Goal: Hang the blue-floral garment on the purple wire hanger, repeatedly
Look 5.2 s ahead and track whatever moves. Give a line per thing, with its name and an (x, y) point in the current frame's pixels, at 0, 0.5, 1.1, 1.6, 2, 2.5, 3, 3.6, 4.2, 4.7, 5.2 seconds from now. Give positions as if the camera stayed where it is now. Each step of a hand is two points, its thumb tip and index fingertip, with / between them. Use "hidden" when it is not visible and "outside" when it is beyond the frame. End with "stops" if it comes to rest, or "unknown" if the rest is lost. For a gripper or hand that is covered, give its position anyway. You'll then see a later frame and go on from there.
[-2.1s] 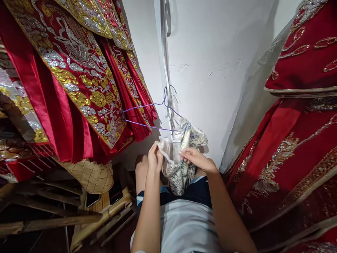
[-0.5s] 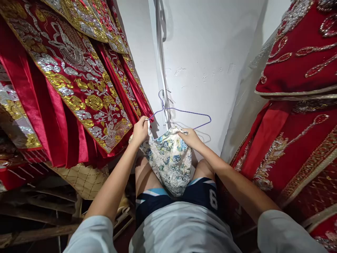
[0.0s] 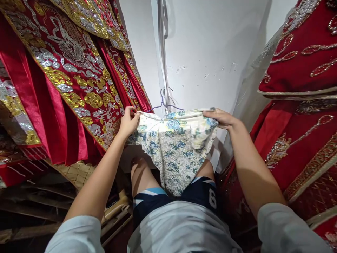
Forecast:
blue-floral garment: (175, 146) (171, 151) (121, 190) (174, 145) (175, 149) (162, 145) (164, 146) (164, 147) (169, 152) (174, 151) (179, 174)
purple wire hanger: (166, 111) (163, 112) (125, 134) (169, 110) (164, 120) stops
left hand: (140, 115)/(139, 113) (144, 118)/(142, 121) (137, 109)/(150, 124) (146, 130)/(152, 127) (165, 156)/(159, 148) (170, 160)/(162, 150) (168, 169)/(162, 161) (166, 169)/(167, 171) (157, 112)/(158, 114) (152, 145)/(154, 147) (184, 148)/(186, 148)
right hand: (199, 114)/(198, 117) (206, 111)/(200, 115) (176, 130)/(174, 122) (218, 113)/(213, 120) (212, 123)/(209, 125) (166, 170)/(169, 174) (171, 167)/(169, 171) (172, 112)/(171, 114) (170, 129)/(171, 134) (175, 163)/(178, 169) (184, 148)/(176, 150)

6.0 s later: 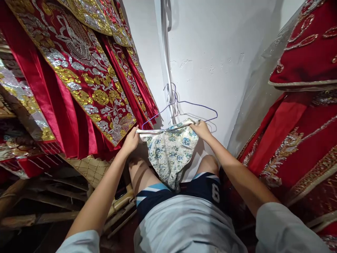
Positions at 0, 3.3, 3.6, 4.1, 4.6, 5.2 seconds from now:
blue-floral garment: (171, 153) (167, 143) stops
left hand: (140, 133)/(142, 134) (170, 156)/(169, 154) (169, 151)/(166, 145) (177, 165)/(173, 156) (178, 163)/(180, 164) (166, 149)/(167, 147)
right hand: (190, 126)/(194, 129) (176, 158)/(176, 162) (178, 154)/(178, 158) (178, 160)/(177, 164) (178, 150)/(179, 154) (171, 115)/(170, 118)

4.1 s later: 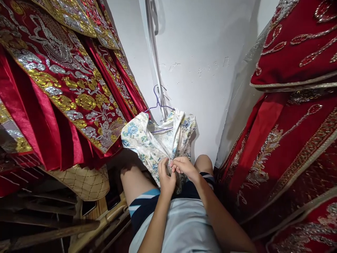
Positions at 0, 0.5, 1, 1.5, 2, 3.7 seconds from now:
blue-floral garment: (161, 145) (162, 146) (161, 145) (164, 149) (178, 149) (167, 156)
left hand: (171, 168)/(167, 159) (172, 165)/(174, 167) (159, 152)/(160, 150) (131, 115)/(135, 117) unknown
right hand: (172, 163)/(171, 167) (171, 152)/(173, 157) (162, 118)/(161, 121) (166, 136)/(166, 140) (176, 165)/(179, 169) (179, 129)/(179, 130)

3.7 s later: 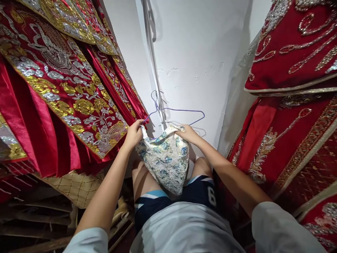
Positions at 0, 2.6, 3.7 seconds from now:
blue-floral garment: (166, 159) (167, 145) (158, 150)
purple wire hanger: (166, 118) (167, 107) (167, 119)
left hand: (140, 129)/(145, 123) (147, 153)/(151, 150) (164, 165)/(159, 162)
right hand: (177, 131)/(178, 132) (211, 105)/(209, 112) (174, 163)/(177, 172)

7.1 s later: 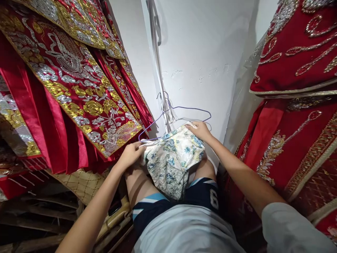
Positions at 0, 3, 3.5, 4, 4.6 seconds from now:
blue-floral garment: (173, 160) (161, 157) (158, 149) (161, 151) (162, 150)
purple wire hanger: (174, 118) hidden (161, 124) stops
right hand: (187, 127)/(191, 132) (176, 167)/(177, 170) (172, 164)/(174, 176) (172, 165)/(176, 168) (176, 164)/(179, 169)

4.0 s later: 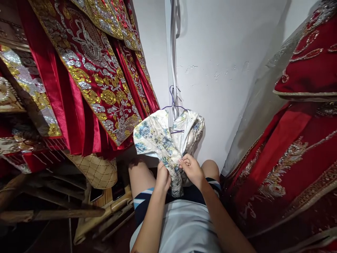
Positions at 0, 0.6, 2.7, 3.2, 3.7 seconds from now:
blue-floral garment: (168, 145) (169, 144) (179, 149) (191, 171) (192, 174)
left hand: (175, 161)/(173, 158) (165, 157)/(165, 155) (143, 141)/(145, 141) (195, 151)/(197, 152) (186, 151)/(192, 154)
right hand: (178, 159)/(182, 164) (182, 159)/(184, 165) (177, 156)/(181, 159) (193, 140)/(185, 149) (189, 156)/(186, 154)

